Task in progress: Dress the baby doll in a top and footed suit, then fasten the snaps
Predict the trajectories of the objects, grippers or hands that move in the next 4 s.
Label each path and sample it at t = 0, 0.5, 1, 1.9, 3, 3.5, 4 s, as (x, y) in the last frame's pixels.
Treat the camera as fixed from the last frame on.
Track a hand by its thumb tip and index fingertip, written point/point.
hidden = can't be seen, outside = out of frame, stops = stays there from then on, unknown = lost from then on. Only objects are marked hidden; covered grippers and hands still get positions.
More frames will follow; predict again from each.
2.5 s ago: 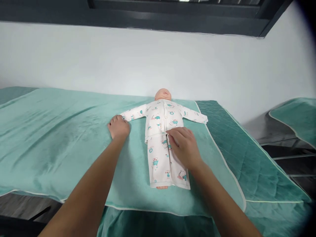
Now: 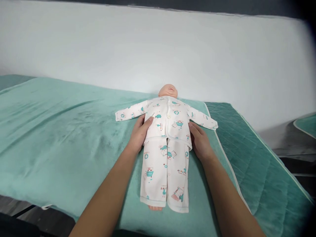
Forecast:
left hand: (152, 118)/(153, 115) (152, 118)/(153, 114) (147, 116)/(150, 116) (141, 116)/(137, 114) (17, 227)/(21, 212) unknown
right hand: (189, 125)/(183, 123) (190, 124)/(183, 123) (188, 125)/(184, 123) (188, 125)/(182, 125) (190, 154)/(184, 149) unknown

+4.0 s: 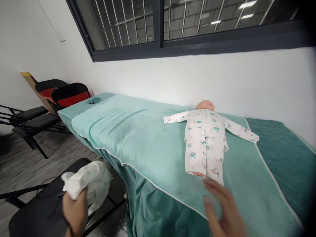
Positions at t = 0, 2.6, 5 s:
cream footed suit with pale green print: (90, 184) (291, 169) (286, 167)
left hand: (86, 186)/(82, 183) (193, 133)/(193, 126) (206, 106)/(210, 106)
right hand: (205, 202)/(205, 184) (257, 153)/(275, 141) unknown

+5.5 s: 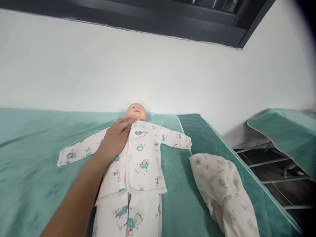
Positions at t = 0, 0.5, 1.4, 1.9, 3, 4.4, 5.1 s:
white baby top with teal print: (132, 155) (132, 155) (132, 155) (132, 157) (131, 157) (127, 162) (126, 164)
left hand: (131, 125)/(138, 121) (125, 136)/(130, 134) (126, 146)/(132, 137) (126, 141)/(130, 143) (128, 142)/(130, 144) (126, 165)/(128, 167) (126, 163)/(132, 157)

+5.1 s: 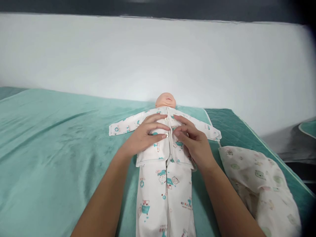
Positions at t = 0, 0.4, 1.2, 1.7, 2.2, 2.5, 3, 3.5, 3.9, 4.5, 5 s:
white baby top with teal print: (167, 134) (169, 123) (169, 123) (169, 123) (169, 123) (169, 123) (169, 123) (167, 134) stops
left hand: (166, 134)/(171, 131) (169, 129)/(172, 127) (180, 143)/(179, 140) (178, 143)/(176, 139) (175, 141)/(176, 135) (168, 131)/(173, 131) (164, 128)/(165, 135) (161, 127)/(163, 127) (155, 121)/(157, 123) (146, 118)/(141, 117) (130, 128)/(132, 116)
right hand: (176, 133)/(175, 134) (197, 133)/(199, 137) (183, 142)/(180, 145) (180, 139)/(180, 145) (177, 135)/(179, 145) (178, 132)/(172, 132) (175, 135)/(166, 128) (170, 137)/(172, 133) (181, 130)/(181, 131) (192, 126)/(194, 120) (195, 129)/(195, 123)

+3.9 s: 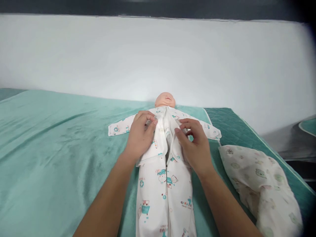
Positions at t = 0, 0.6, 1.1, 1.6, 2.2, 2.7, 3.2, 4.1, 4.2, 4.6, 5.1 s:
baby doll: (165, 142) (165, 142) (165, 142) (165, 142) (165, 142) (165, 142) (165, 142) (169, 144) (168, 144) (173, 143) (177, 143)
white baby top with teal print: (165, 133) (166, 132) (165, 133) (165, 133) (165, 133) (164, 131) (164, 132) (136, 139) (136, 139) (138, 138) (140, 139)
left hand: (154, 121)/(156, 122) (145, 118)/(140, 117) (129, 128)/(131, 116) (126, 127)/(129, 118) (140, 123)/(142, 116) (138, 121)/(145, 112) (128, 122)/(135, 114) (127, 121)/(132, 116) (127, 121)/(132, 116) (127, 121)/(132, 114) (122, 125)/(121, 113)
right hand: (180, 129)/(180, 130) (191, 126)/(193, 120) (195, 128)/(194, 122) (198, 132)/(196, 120) (204, 134)/(196, 120) (186, 123)/(179, 114) (195, 120)/(189, 116) (143, 124)/(142, 117) (141, 123)/(141, 118) (142, 118)/(139, 116) (146, 111)/(143, 110)

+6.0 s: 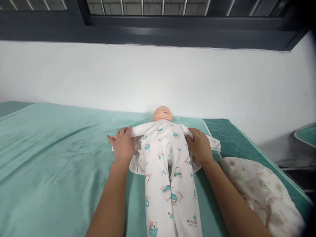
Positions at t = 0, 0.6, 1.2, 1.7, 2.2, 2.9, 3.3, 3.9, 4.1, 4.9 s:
baby doll: (167, 154) (164, 154) (161, 154) (156, 149) (155, 151) (158, 155) (165, 156) stops
white baby top with teal print: (140, 151) (192, 152) (192, 150) (190, 148) (191, 148) (193, 149) (165, 155) stops
white baby pants with teal print: (170, 184) (170, 184) (170, 184) (170, 184) (170, 184) (170, 184) (170, 184) (171, 207) (171, 212) (171, 210)
left hand: (130, 137)/(132, 127) (190, 134)/(189, 133) (191, 138)/(192, 131) (183, 129)/(185, 125) (182, 130)/(185, 127) (187, 133)/(189, 128) (150, 142)/(146, 129) (151, 151)/(152, 150) (153, 151)/(154, 152) (161, 168)/(157, 156)
right hand: (191, 136)/(188, 129) (197, 133)/(195, 130) (199, 131)/(197, 130) (205, 131)/(202, 130) (205, 130)/(203, 129) (212, 128)/(209, 126) (171, 137)/(171, 125) (190, 144)/(184, 144) (186, 145)/(185, 151) (172, 169)/(177, 151)

